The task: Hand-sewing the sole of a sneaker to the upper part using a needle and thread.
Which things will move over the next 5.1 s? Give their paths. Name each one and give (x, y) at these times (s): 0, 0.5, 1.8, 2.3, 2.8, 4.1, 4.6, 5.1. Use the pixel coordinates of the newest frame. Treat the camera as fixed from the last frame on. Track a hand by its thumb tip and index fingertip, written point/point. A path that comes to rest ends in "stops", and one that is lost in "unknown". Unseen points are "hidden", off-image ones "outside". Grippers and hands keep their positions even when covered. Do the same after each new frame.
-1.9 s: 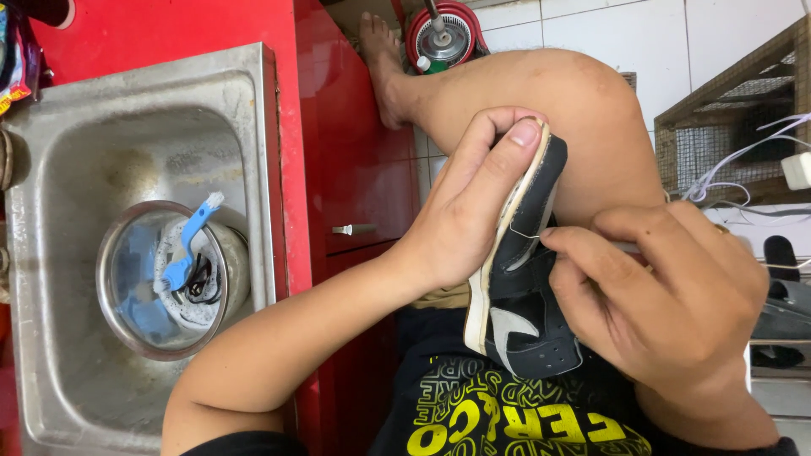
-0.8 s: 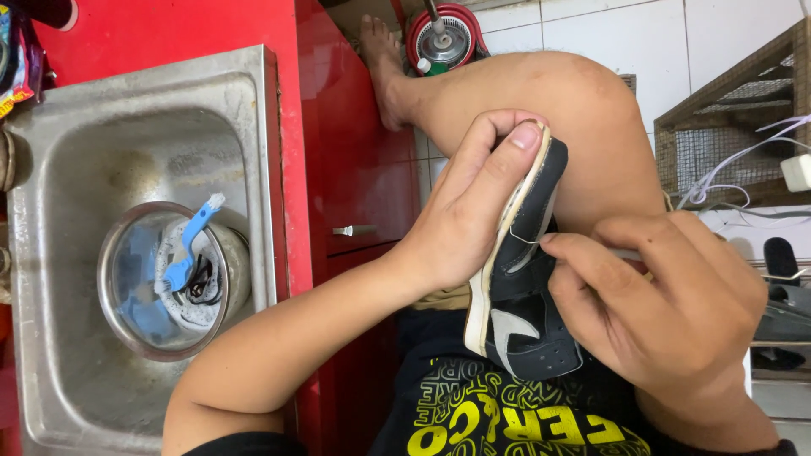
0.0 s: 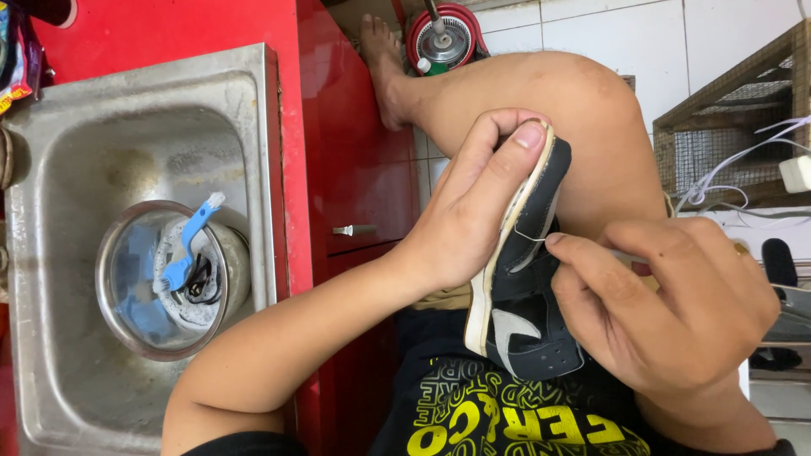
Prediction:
thin metal hooked needle tool: (563, 243) (569, 251) (570, 236) (568, 228) (569, 228) (572, 249) (573, 231) (571, 230)
right hand: (582, 236)/(553, 239) (591, 242)/(562, 245) (591, 222)/(565, 230) (590, 213)/(561, 223) (590, 213)/(563, 224) (556, 239)/(546, 235) (582, 220)/(565, 228) (579, 217)/(560, 227)

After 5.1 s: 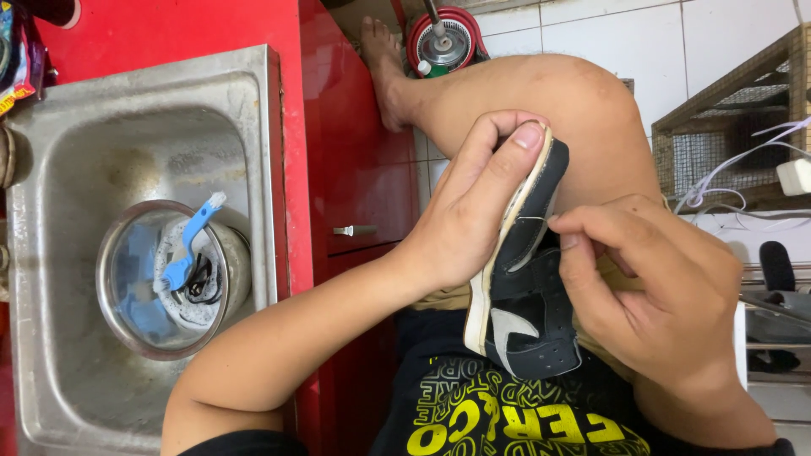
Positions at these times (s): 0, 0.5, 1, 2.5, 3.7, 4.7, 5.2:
black and grey sneaker: (518, 269) (520, 269) (519, 269) (518, 270) (519, 271) (556, 328) (518, 266)
thin metal hooked needle tool: (569, 229) (578, 225) (572, 230) (572, 229) (579, 239) (646, 239) hidden
left hand: (527, 131)/(546, 135) (530, 134)/(546, 134) (529, 135)/(547, 133) (528, 134)/(547, 135) (528, 135)/(547, 136) (586, 182)/(612, 249) (219, 76)/(365, 196)
right hand: (577, 216)/(559, 226) (586, 209)/(571, 221) (578, 214)/(562, 226) (583, 210)/(565, 225) (574, 227)/(561, 228) (626, 237)/(629, 222) (530, 335)/(704, 257)

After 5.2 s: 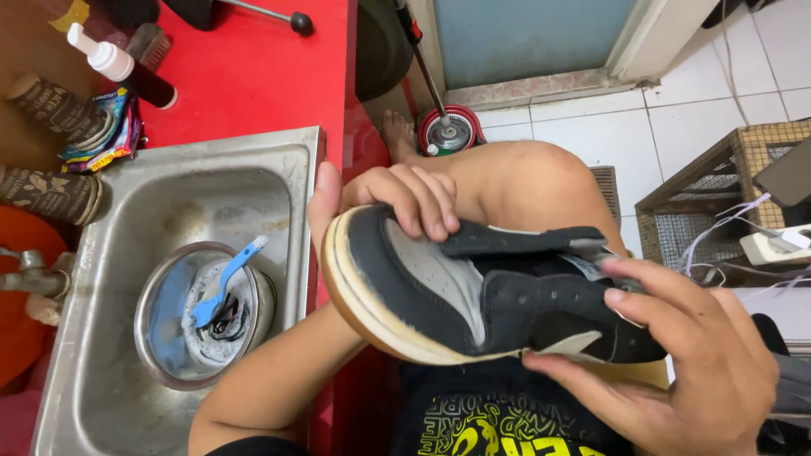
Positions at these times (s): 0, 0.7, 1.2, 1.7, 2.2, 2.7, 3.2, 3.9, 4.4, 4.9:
black and grey sneaker: (504, 291) (553, 243) (550, 243) (554, 246) stops
thin metal hooked needle tool: hidden hidden (555, 286) (545, 285) (539, 286) (544, 291) (558, 309) (551, 300) stops
left hand: (331, 168)/(412, 238) (433, 210)/(432, 158) (457, 267)/(448, 175) (466, 272)/(453, 179) (466, 271)/(452, 180) (471, 282)/(455, 181) (476, 291)/(458, 187) stops
right hand: (516, 361)/(622, 289) (703, 285)/(705, 200) (547, 283)/(538, 266) (551, 278)/(533, 273) (543, 277)/(527, 276) (542, 281)/(529, 276) (538, 303)/(532, 274) (554, 284)/(545, 285) (549, 285)/(539, 286) (551, 283)/(538, 290)

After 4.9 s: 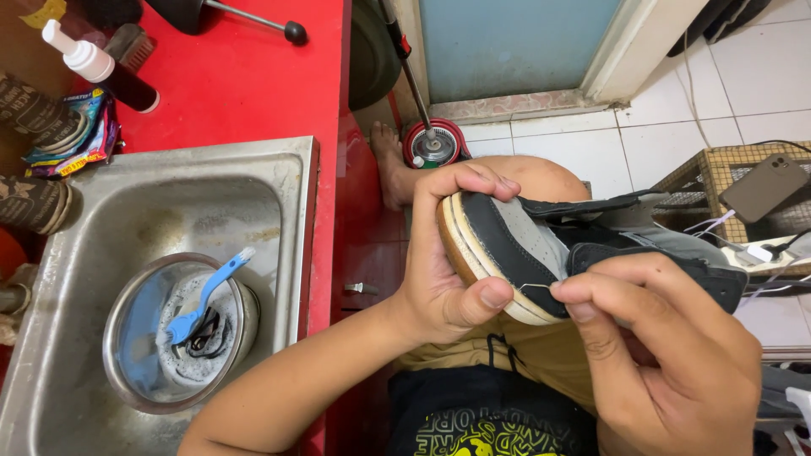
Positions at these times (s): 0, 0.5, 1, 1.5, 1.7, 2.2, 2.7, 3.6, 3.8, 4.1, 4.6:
black and grey sneaker: (585, 248) (586, 251) (586, 252) (585, 252) (585, 252) (567, 238) stops
thin metal hooked needle tool: (572, 298) (572, 299) (572, 303) (572, 303) (573, 304) (576, 307) (562, 283) stops
left hand: (500, 289)/(484, 187) (500, 289)/(486, 191) (500, 289)/(489, 194) (500, 289)/(489, 194) (501, 291)/(490, 195) (471, 234)/(465, 167) (481, 250)/(471, 173) (486, 259)/(473, 178) stops
right hand: (574, 283)/(561, 291) (579, 287)/(561, 293) (580, 292)/(560, 299) (579, 294)/(560, 297) (579, 293)/(562, 301) (574, 295)/(562, 304) (568, 274)/(556, 271) stops

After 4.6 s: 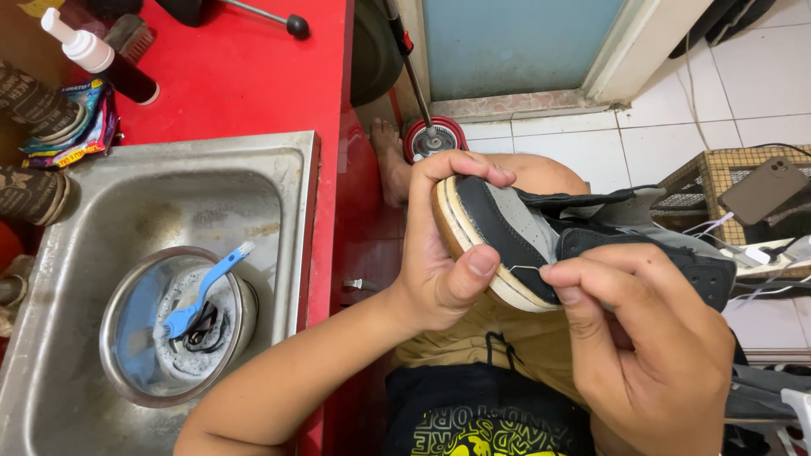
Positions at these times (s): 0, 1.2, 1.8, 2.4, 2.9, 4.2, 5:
black and grey sneaker: (577, 238) (574, 237) (595, 208) (570, 160) (562, 170) (568, 191) (568, 192)
thin metal hooked needle tool: (560, 281) (617, 292) (581, 289) (601, 254) (594, 254) (587, 268) (597, 271)
left hand: (489, 253)/(476, 173) (483, 242)/(471, 165) (420, 163)/(454, 179) (497, 206)/(495, 178) (512, 209)/(489, 171) (522, 222)/(499, 182) (522, 222)/(501, 186)
right hand: (568, 273)/(554, 271) (528, 305)/(586, 253) (569, 250)/(567, 239) (587, 272)/(580, 217) (587, 252)/(585, 243) (582, 270)/(576, 260) (595, 269)/(587, 263)

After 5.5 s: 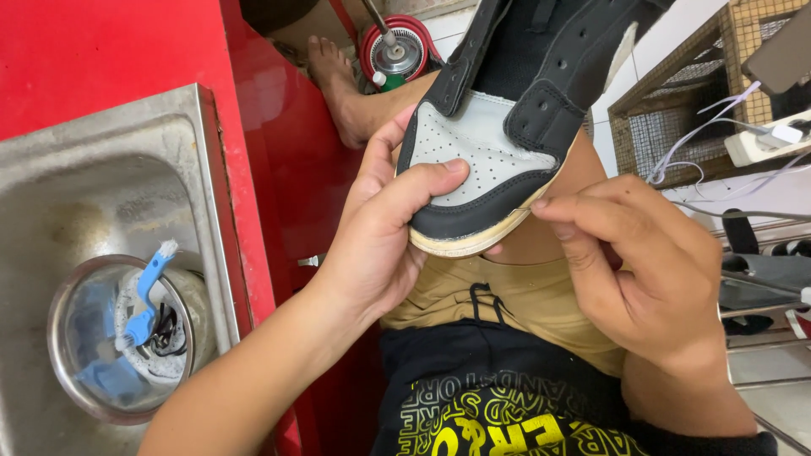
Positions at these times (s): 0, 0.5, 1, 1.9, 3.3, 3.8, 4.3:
thin metal hooked needle tool: (559, 217) (555, 219) (542, 246) (554, 218) (549, 255) (575, 229) (586, 261)
right hand: (559, 215)/(545, 205) (555, 217)/(541, 207) (548, 241)/(522, 235) (553, 217)/(540, 207) (544, 252)/(527, 245) (554, 223)/(551, 213) (564, 272)/(537, 224)

